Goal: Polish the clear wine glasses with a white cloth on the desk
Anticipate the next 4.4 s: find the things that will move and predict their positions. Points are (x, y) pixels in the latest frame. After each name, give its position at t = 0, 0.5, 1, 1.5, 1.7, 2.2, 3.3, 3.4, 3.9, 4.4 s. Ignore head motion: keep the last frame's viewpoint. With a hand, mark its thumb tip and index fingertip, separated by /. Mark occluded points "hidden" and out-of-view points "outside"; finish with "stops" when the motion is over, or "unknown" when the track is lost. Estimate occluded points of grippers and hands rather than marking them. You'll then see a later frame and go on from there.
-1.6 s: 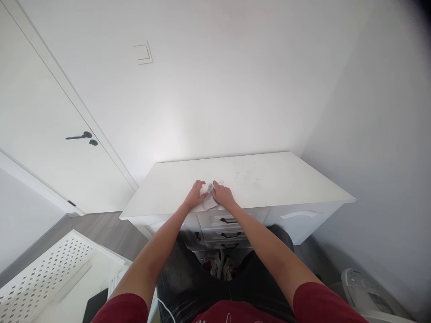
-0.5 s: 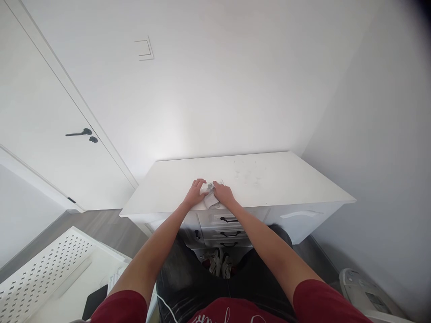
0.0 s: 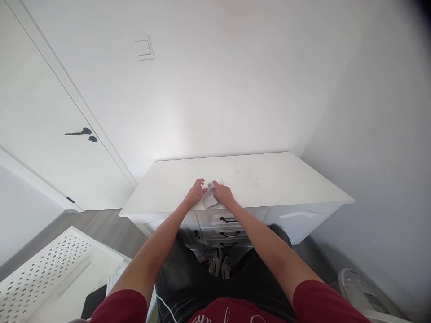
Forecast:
white cloth: (210, 197) (210, 197) (209, 198) (210, 196) (209, 197) (208, 199) (212, 199) (215, 193) (219, 186) (221, 188)
right hand: (216, 188)/(214, 185) (217, 188)/(216, 185) (214, 190)/(210, 181) (219, 188)/(217, 183) (214, 189)/(212, 183) (214, 190)/(211, 182) (217, 187)/(213, 181) (223, 183)/(220, 176) (221, 182)/(222, 174) (222, 183)/(222, 179)

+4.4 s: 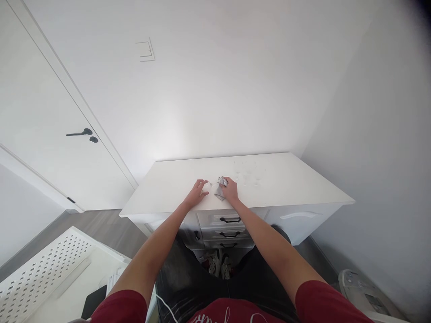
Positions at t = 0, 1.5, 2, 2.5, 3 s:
right hand: (222, 184)/(222, 179) (222, 185)/(224, 179) (221, 185)/(223, 178) (223, 184)/(224, 182) (219, 188)/(213, 182)

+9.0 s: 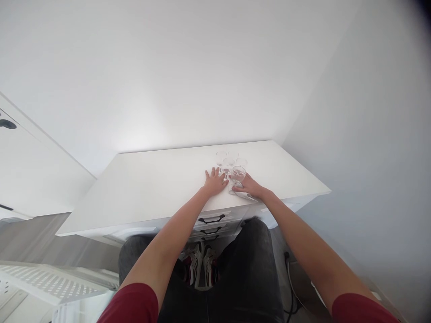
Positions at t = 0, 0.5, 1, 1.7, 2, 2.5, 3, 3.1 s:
white cloth: (241, 193) (233, 194) (184, 201) (156, 201) (158, 202) (164, 201) (165, 203) (165, 205)
clear wine glass: (238, 176) (229, 177) (172, 186) (140, 189) (141, 189) (144, 190) (141, 192) (141, 192)
clear wine glass: (227, 169) (219, 170) (162, 180) (129, 185) stops
clear wine glass: (222, 160) (212, 162) (154, 172) (119, 177) stops
clear wine glass: (234, 160) (226, 161) (167, 170) (135, 175) stops
left hand: (228, 180)/(225, 174) (220, 183)/(217, 177) (169, 190)/(167, 185) (139, 195)/(136, 190) stops
right hand: (234, 188)/(229, 176) (225, 190)/(221, 176) (173, 199)/(169, 185) (143, 201)/(138, 189) (147, 203)/(146, 190) (155, 201)/(154, 194) (167, 201)/(157, 204) (165, 205)/(152, 206)

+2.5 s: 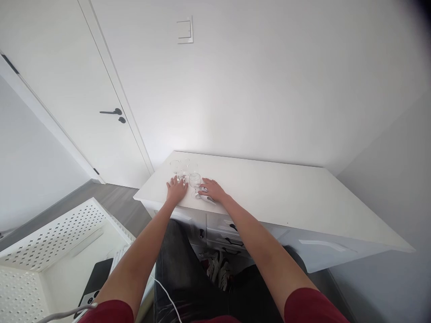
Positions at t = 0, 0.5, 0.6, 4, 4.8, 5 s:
white cloth: (205, 196) (207, 198) (207, 199) (239, 202) stops
right hand: (199, 193)/(198, 188) (209, 196)/(201, 196) (207, 199)/(197, 197) (241, 195)/(239, 195) stops

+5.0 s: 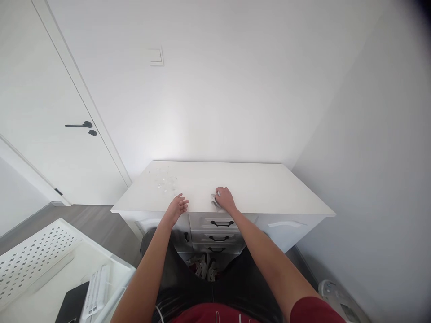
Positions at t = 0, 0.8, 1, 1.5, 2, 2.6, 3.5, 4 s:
white cloth: (215, 200) (216, 199) (216, 200) (216, 199) (219, 190) (222, 184) (209, 187) (214, 190)
clear wine glass: (172, 186) (172, 189) (172, 189) (182, 186) (200, 186) (196, 188) (199, 188) (203, 189)
left hand: (185, 198)/(183, 194) (173, 194)/(173, 195) (168, 193)/(168, 193) (177, 186)/(184, 185) (207, 188)/(204, 183) (202, 185)/(202, 186) (205, 187)/(202, 185) (209, 190)/(208, 184)
right hand: (218, 194)/(216, 194) (218, 194)/(216, 193) (218, 195)/(216, 194) (215, 193)/(213, 194) (223, 192)/(221, 186) (223, 186)/(222, 186) (211, 189)/(211, 179) (216, 186)/(214, 183)

